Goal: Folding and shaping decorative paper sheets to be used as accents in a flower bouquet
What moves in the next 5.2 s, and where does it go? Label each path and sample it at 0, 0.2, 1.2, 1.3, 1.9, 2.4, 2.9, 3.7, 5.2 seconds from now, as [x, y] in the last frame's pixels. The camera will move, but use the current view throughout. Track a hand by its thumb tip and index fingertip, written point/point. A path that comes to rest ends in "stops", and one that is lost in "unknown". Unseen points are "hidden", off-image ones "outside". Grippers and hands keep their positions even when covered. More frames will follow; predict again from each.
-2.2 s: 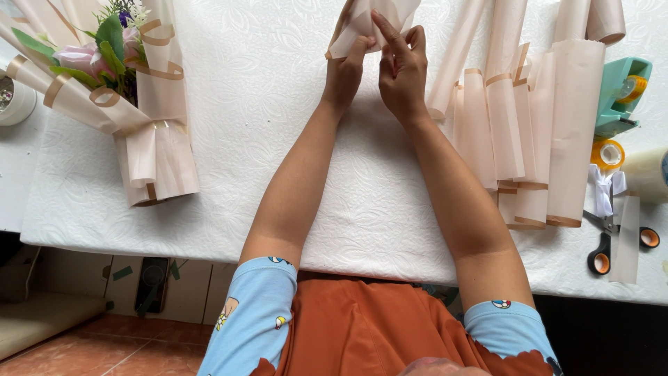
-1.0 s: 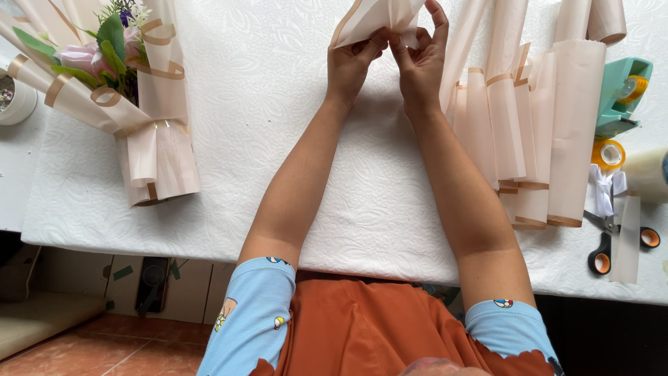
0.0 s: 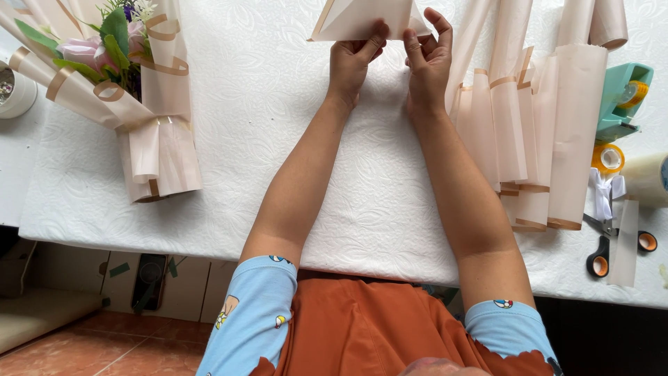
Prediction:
folded pink paper sheet with gold edge: [372, 19] [375, 17] [386, 21] [387, 22] [374, 18] [379, 19] [383, 17] [396, 18] [389, 17]
left hand: [387, 28]/[387, 25] [389, 29]/[390, 31] [397, 33]/[396, 26] [400, 36]/[402, 34] [391, 33]/[390, 35] [393, 36]/[390, 36] [398, 37]/[393, 29] [398, 39]/[399, 34] [396, 33]/[388, 25]
right hand: [409, 32]/[426, 14] [398, 36]/[419, 19] [424, 28]/[418, 31] [418, 29]/[414, 33] [398, 34]/[395, 34] [399, 35]/[403, 28] [403, 34]/[402, 21] [411, 28]/[418, 23] [402, 34]/[413, 26]

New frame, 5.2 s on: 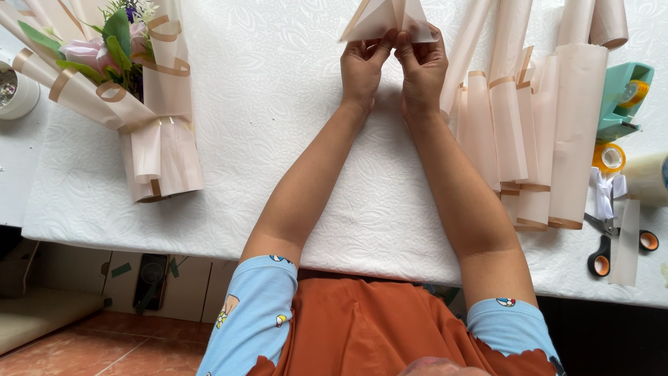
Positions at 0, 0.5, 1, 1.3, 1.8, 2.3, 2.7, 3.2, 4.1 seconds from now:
folded pink paper sheet with gold edge: [389, 19] [393, 16] [413, 17] [406, 19] [402, 21] [400, 20] [395, 19] [402, 11] [436, 74]
left hand: [396, 34]/[388, 26] [387, 30]/[385, 30] [404, 42]/[407, 35] [400, 38]/[395, 31] [395, 34]/[393, 38] [395, 37]/[388, 34] [397, 38]/[364, 7] [393, 38]/[366, 21] [421, 78]/[409, 37]
right hand: [401, 35]/[413, 27] [398, 35]/[405, 20] [411, 30]/[418, 19] [403, 32]/[409, 22] [403, 34]/[406, 23] [400, 36]/[405, 26] [398, 35]/[404, 27] [398, 40]/[424, 51] [417, 89]/[446, 9]

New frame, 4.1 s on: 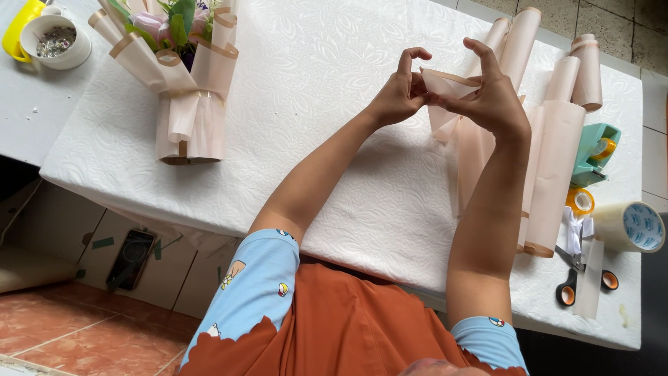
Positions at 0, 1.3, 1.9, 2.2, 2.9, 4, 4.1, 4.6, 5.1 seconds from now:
folded pink paper sheet with gold edge: [449, 94] [438, 53] [404, 61] [388, 68] [427, 57] [418, 75] [416, 75] [441, 69] [444, 70]
flower bouquet wrapped in pink paper: [186, 73] [186, 73] [186, 73] [187, 76] [342, 63] [408, 63] [407, 63] [420, 70] [420, 68]
left hand: [436, 98]/[431, 63] [424, 69]/[397, 51] [345, 117]/[305, 66] [159, 92]/[113, 93] [315, 114]/[276, 72] [377, 118]/[365, 77] [376, 119]/[364, 78] [377, 126]/[364, 79] [378, 125]/[365, 80]
right hand: [433, 102]/[465, 43] [423, 69]/[464, 34] [391, 86]/[416, 58] [378, 92]/[399, 68] [399, 75]/[461, 21] [425, 89]/[450, 38] [422, 89]/[453, 30] [428, 71]/[470, 24] [433, 78]/[455, 30]

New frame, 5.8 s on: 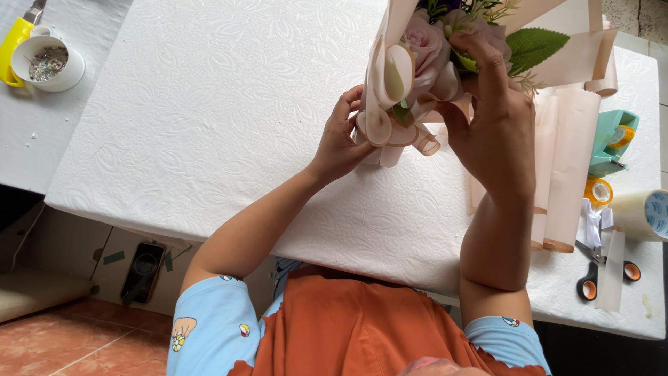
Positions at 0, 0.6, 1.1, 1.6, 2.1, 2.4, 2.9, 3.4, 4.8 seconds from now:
folded pink paper sheet with gold edge: [440, 86] [477, 65] [459, 60] [388, 83] [379, 91] [390, 104] [396, 112] [400, 118] [382, 91]
flower bouquet wrapped in pink paper: [423, 71] [412, 65] [330, 53] stops
left hand: [386, 137]/[367, 88] [380, 126]/[363, 84] [315, 76]/[281, 61] [369, 113]/[374, 102] [370, 115]/[376, 106] [383, 125]/[381, 130] [389, 131]/[389, 129] [392, 136]/[399, 126] [373, 116]/[375, 118]
right hand: [437, 98]/[462, 44] [457, 75]/[545, 10] [443, 82]/[502, 9] [382, 109]/[409, 46] [394, 99]/[416, 33] [390, 109]/[422, 41] [645, 156]/[643, 162] [620, 150]/[614, 158] [437, 157]/[438, 155]

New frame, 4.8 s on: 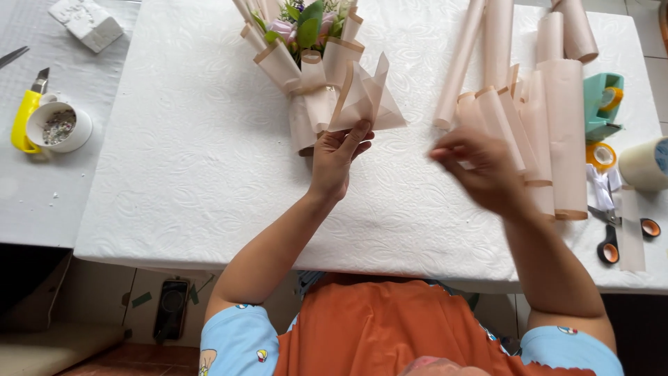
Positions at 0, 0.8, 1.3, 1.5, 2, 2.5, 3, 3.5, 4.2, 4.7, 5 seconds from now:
folded pink paper sheet with gold edge: [367, 100] [356, 96] [363, 102] [367, 105] [376, 111] [360, 98] [356, 95] [364, 100] [347, 102] [331, 104] [336, 104]
left hand: [364, 124]/[366, 126] [358, 123]/[364, 120] [364, 129]/[365, 124] [369, 136]/[366, 125] [371, 138]/[370, 136] [363, 127]/[362, 117] [356, 120]/[356, 112] [357, 120]/[355, 114] [377, 155]/[323, 95] [353, 123]/[315, 102] [358, 127]/[321, 107]
right hand: [430, 152]/[431, 151] [368, 127]/[366, 135] [368, 129]/[371, 137] [370, 131]/[373, 140] [372, 130]/[377, 143] [367, 125]/[373, 136] [356, 133]/[363, 122] [363, 134]/[367, 132] [379, 130]/[364, 125] [366, 136]/[357, 137] [371, 127]/[360, 131]

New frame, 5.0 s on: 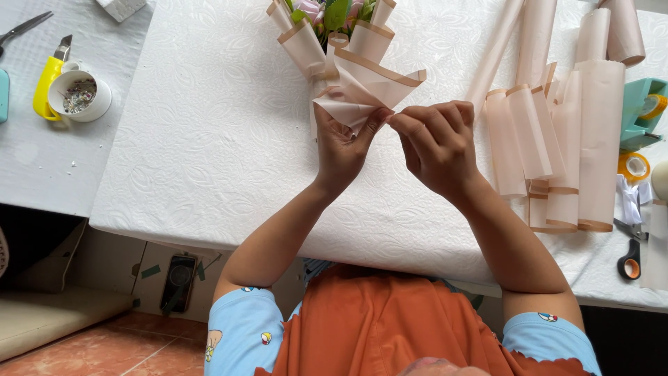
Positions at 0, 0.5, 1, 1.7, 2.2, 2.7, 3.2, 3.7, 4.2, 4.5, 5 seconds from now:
folded pink paper sheet with gold edge: [365, 90] [365, 88] [371, 93] [377, 99] [379, 92] [377, 82] [384, 87] [371, 90] stops
left hand: [386, 116]/[349, 92] [385, 114]/[347, 91] [391, 117]/[353, 91] [398, 118]/[376, 99] [398, 122]/[350, 81] [395, 115]/[350, 80] [393, 126]/[358, 84] [389, 115]/[357, 78] [390, 121]/[386, 110] [391, 122]/[389, 115] [387, 116]/[384, 111]
right hand: [400, 116]/[388, 119] [395, 123]/[392, 114] [398, 122]/[397, 113] [397, 124]/[427, 93] [397, 118]/[433, 87] [403, 111]/[435, 89] [397, 113]/[431, 91] [559, 93]/[561, 83] [649, 122]/[644, 136] outside [647, 148]/[643, 157]

